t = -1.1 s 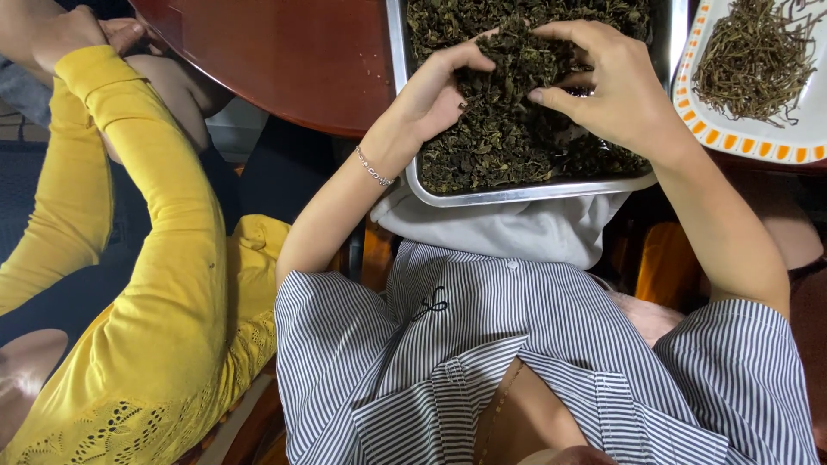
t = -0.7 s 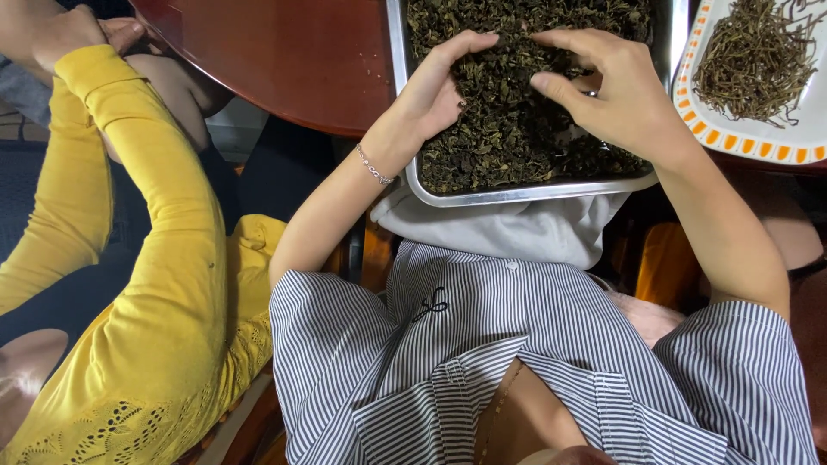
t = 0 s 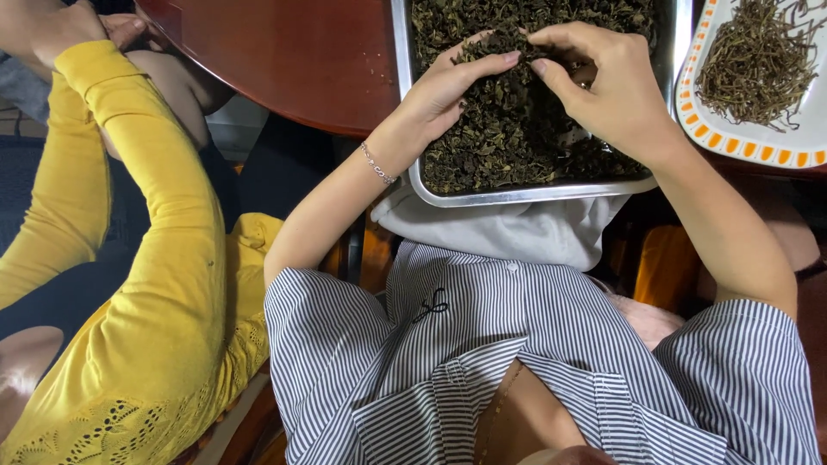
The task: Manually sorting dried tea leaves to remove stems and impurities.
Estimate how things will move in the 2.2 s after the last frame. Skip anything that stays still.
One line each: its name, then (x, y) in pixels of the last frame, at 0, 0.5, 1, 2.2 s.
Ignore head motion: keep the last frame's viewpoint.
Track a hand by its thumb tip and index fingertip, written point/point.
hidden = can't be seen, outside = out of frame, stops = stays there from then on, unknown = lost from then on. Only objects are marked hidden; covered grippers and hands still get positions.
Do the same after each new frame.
left hand: (516, 60)/(517, 39) (515, 56)/(516, 38) (515, 58)/(514, 40) (508, 59)/(498, 32)
right hand: (536, 63)/(529, 38) (532, 64)/(539, 54) (539, 51)/(544, 50) (647, 25)/(652, 21)

